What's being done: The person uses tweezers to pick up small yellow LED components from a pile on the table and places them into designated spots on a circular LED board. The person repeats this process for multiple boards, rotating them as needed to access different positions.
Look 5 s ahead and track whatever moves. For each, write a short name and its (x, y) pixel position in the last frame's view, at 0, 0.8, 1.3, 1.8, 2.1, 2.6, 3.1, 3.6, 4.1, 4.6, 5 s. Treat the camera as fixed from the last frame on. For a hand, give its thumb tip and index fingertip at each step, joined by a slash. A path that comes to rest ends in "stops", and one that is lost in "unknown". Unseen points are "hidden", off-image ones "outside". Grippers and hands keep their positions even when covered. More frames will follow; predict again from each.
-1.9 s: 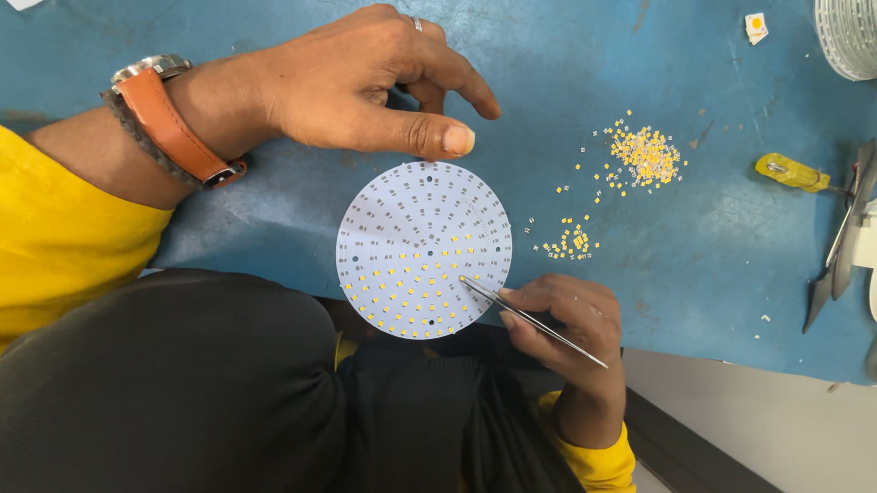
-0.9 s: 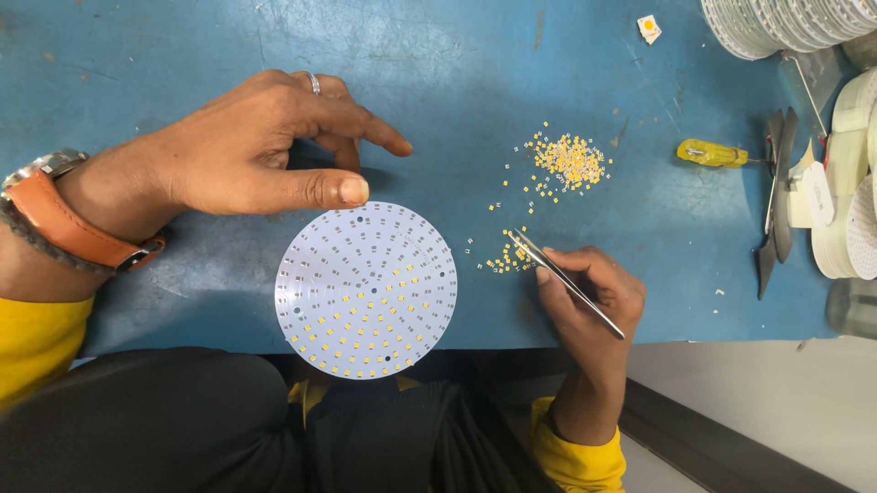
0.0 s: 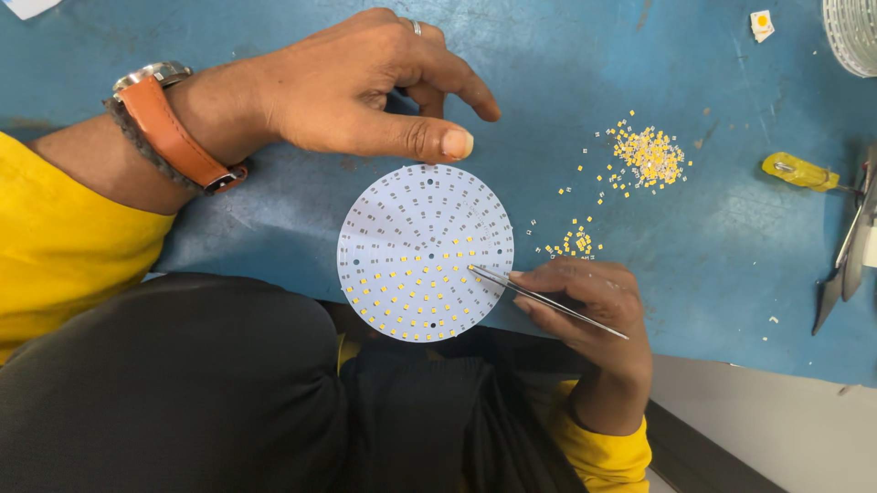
metal tweezers: (550, 303) (626, 289) (621, 295) (606, 306) (574, 318) (633, 304) (619, 301) (585, 326) (595, 321) (622, 306) (620, 303)
small yellow LED: hidden hidden hidden (535, 261) (494, 283) hidden hidden hidden hidden hidden hidden
small yellow LED: hidden hidden hidden hidden hidden hidden (555, 254) (507, 290) hidden hidden hidden
right hand: (519, 299)/(526, 279) (601, 268)/(613, 254) (593, 273)/(606, 256) (571, 295)/(582, 284) (542, 313)/(550, 294) (592, 289)/(604, 277) (590, 283)/(602, 273) (554, 321)/(564, 304) (565, 314)/(575, 298) (591, 285)/(605, 274) (593, 284)/(605, 271)

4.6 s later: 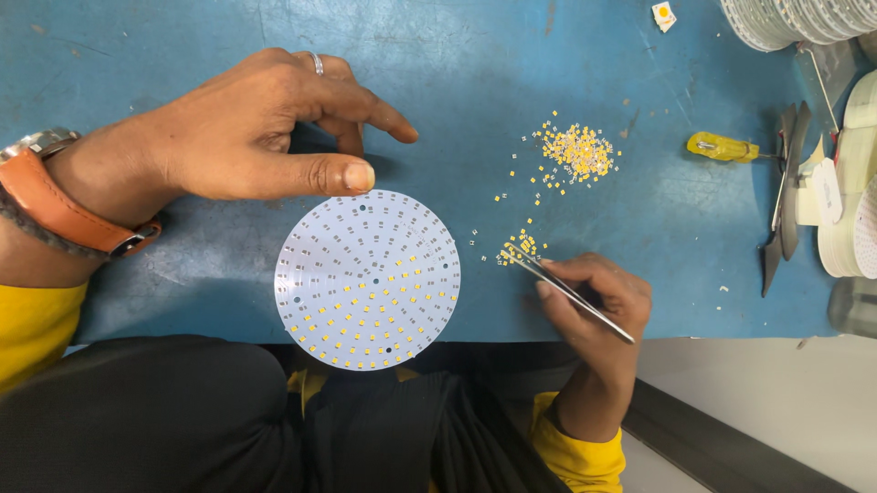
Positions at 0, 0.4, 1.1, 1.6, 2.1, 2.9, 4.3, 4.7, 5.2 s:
metal tweezers: (573, 297) (570, 295) (638, 264) (529, 341) (541, 340) (560, 319) (506, 373) (567, 337) (569, 324)
small yellow LED: hidden hidden hidden hidden hidden (501, 266) (445, 322) hidden hidden
left hand: (372, 187)/(404, 133) (370, 187)/(402, 134) (361, 183)/(400, 126) (367, 173)/(394, 124) (370, 178)/(398, 127) (370, 186)/(394, 126) (367, 172)/(390, 120) (368, 182)/(400, 126) (368, 184)/(400, 126)
right hand: (541, 280)/(552, 267) (543, 279)/(552, 264) (659, 269)/(637, 271) (499, 336)/(509, 319) (511, 329)/(524, 313) (532, 305)/(548, 295) (478, 353)/(499, 351) (540, 310)/(556, 307) (542, 301)/(558, 295)

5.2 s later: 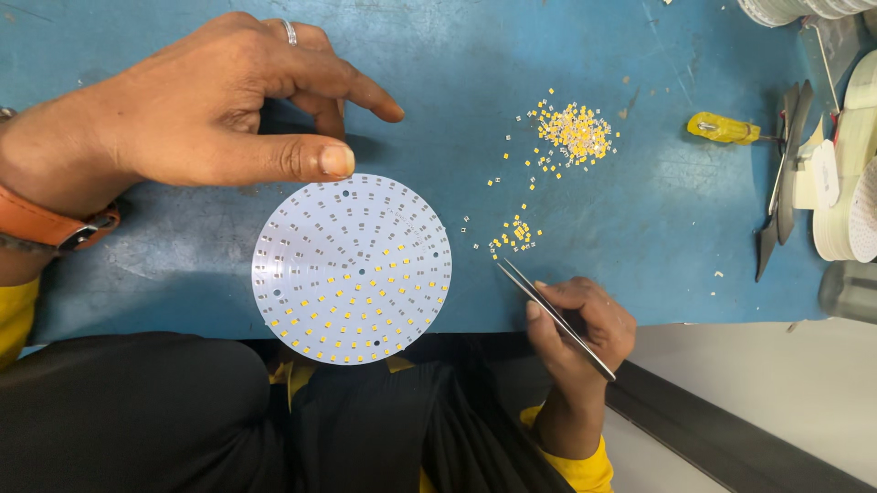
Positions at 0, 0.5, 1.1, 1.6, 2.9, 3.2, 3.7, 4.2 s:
metal tweezers: (556, 320) (549, 314) (547, 311) (464, 370) (532, 334) (553, 330) (549, 323) (502, 354)
small yellow LED: (495, 256) (495, 256) (491, 254) (406, 307) hidden hidden hidden hidden
small yellow LED: hidden hidden hidden hidden hidden (493, 264) (493, 264) (447, 293)
right hand: (530, 297)/(546, 291) (525, 296)/(542, 288) (526, 294)/(538, 285) (439, 346)/(457, 345) (513, 309)/(530, 308) (527, 303)/(542, 301) (528, 299)/(542, 293) (478, 329)/(497, 329)

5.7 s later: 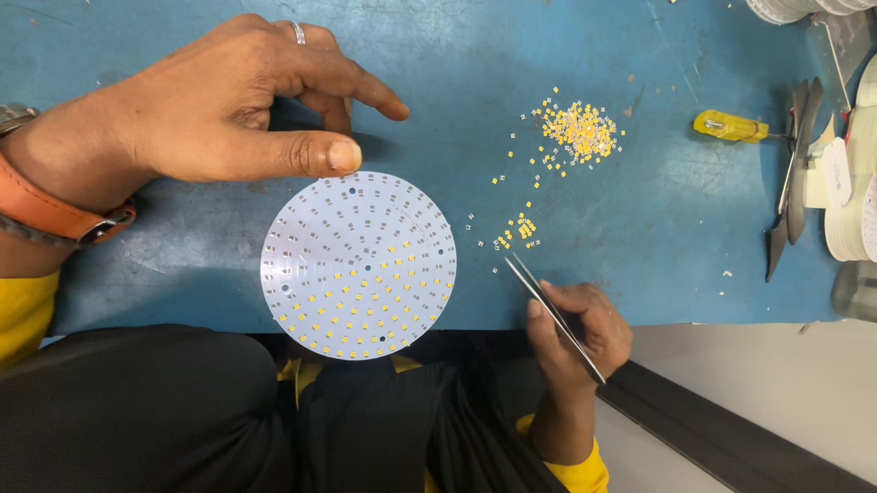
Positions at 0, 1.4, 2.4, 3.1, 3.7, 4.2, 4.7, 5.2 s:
metal tweezers: (556, 319) (488, 343) (565, 304) (508, 322) (574, 296) (557, 295) (503, 340) (486, 357)
small yellow LED: (507, 245) (416, 294) hidden hidden hidden hidden hidden hidden
small yellow LED: hidden hidden (505, 242) (429, 292) hidden hidden hidden hidden
small yellow LED: hidden hidden hidden hidden hidden (499, 239) (425, 305) (426, 303)
left hand: (358, 169)/(391, 110) (356, 150)/(386, 97) (358, 164)/(395, 107) (352, 168)/(382, 108) (353, 166)/(390, 110) (355, 165)/(389, 109) (348, 166)/(377, 106) (355, 163)/(378, 102)
right hand: (535, 295)/(549, 290) (455, 328)/(477, 321) (543, 283)/(555, 276) (475, 320)/(485, 302) (548, 274)/(560, 268) (530, 279)/(543, 261) (467, 335)/(480, 318) (455, 341)/(476, 335)

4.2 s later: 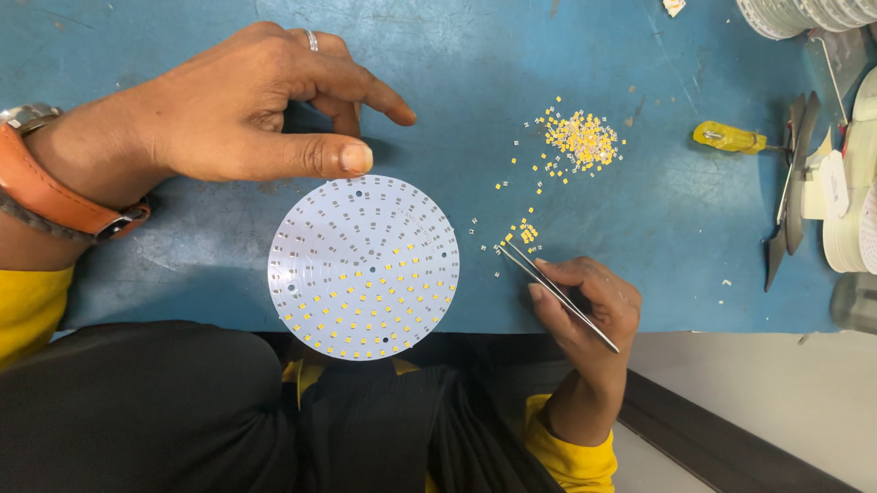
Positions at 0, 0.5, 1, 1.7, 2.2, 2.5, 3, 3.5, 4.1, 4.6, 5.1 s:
metal tweezers: (560, 299) (508, 342) (492, 359) (562, 303) (550, 303) (556, 309) (512, 346) (527, 341) (555, 297) (545, 301) (554, 297)
small yellow LED: (503, 244) (431, 308) (432, 306) hidden hidden hidden hidden hidden hidden hidden hidden
small yellow LED: hidden hidden hidden hidden (501, 242) (496, 254) (438, 309) hidden hidden hidden hidden
right hand: (534, 282)/(546, 265) (472, 337)/(486, 320) (461, 343)/(482, 337) (540, 278)/(548, 268) (528, 284)/(539, 270) (531, 289)/(540, 279) (477, 338)/(493, 325) (496, 335)/(509, 318) (531, 280)/(542, 266) (518, 287)/(530, 266) (529, 279)/(540, 264)

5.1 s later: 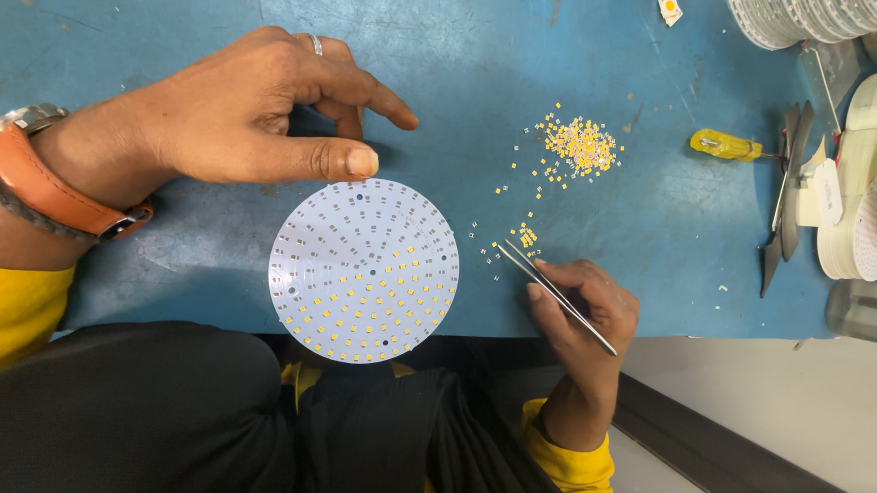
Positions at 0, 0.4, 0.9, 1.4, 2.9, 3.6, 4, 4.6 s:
metal tweezers: (559, 299) (552, 301) (553, 302) (476, 390) (549, 300) (534, 331) (479, 377) (480, 384)
small yellow LED: (495, 244) (495, 244) (492, 249) (423, 329) hidden hidden hidden hidden
small yellow LED: hidden hidden hidden hidden (504, 235) (473, 276) (427, 321) hidden
left hand: (374, 176)/(403, 119) (375, 176)/(403, 119) (373, 177)/(404, 117) (369, 152)/(393, 103) (375, 168)/(404, 112) (374, 164)/(401, 114) (374, 150)/(398, 97) (371, 150)/(394, 98)
right hand: (534, 281)/(545, 266) (525, 287)/(538, 268) (527, 287)/(537, 271) (448, 368)/(463, 363) (528, 273)/(538, 261) (507, 305)/(522, 299) (455, 360)/(470, 354) (460, 364)/(476, 361)

